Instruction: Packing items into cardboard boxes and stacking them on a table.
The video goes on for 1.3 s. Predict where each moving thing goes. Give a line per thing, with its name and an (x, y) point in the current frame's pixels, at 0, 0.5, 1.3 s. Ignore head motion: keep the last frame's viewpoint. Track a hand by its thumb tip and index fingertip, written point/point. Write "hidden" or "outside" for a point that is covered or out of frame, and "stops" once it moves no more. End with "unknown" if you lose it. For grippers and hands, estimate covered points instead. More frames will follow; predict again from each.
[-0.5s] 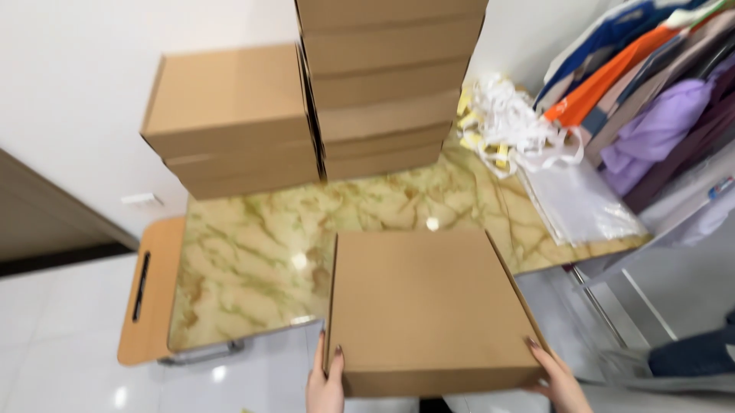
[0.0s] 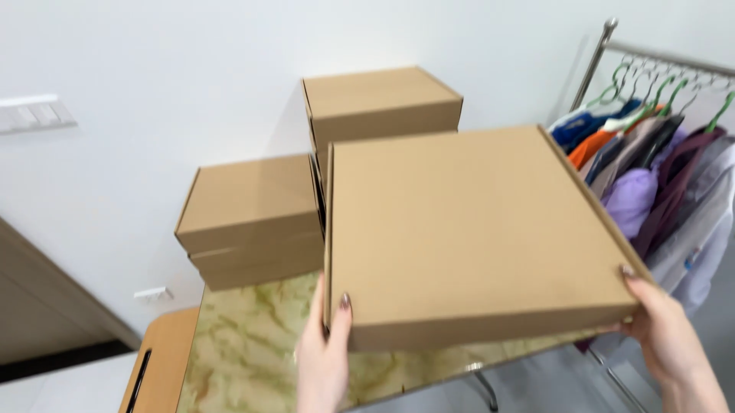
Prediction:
flat brown cardboard box: (471, 239) (411, 91) (386, 64)
left hand: (345, 300)/(323, 273) (328, 93)/(309, 106) (357, 99)/(345, 70)
right hand: (626, 276)/(610, 265) (503, 81)/(508, 97) (414, 93)/(440, 67)

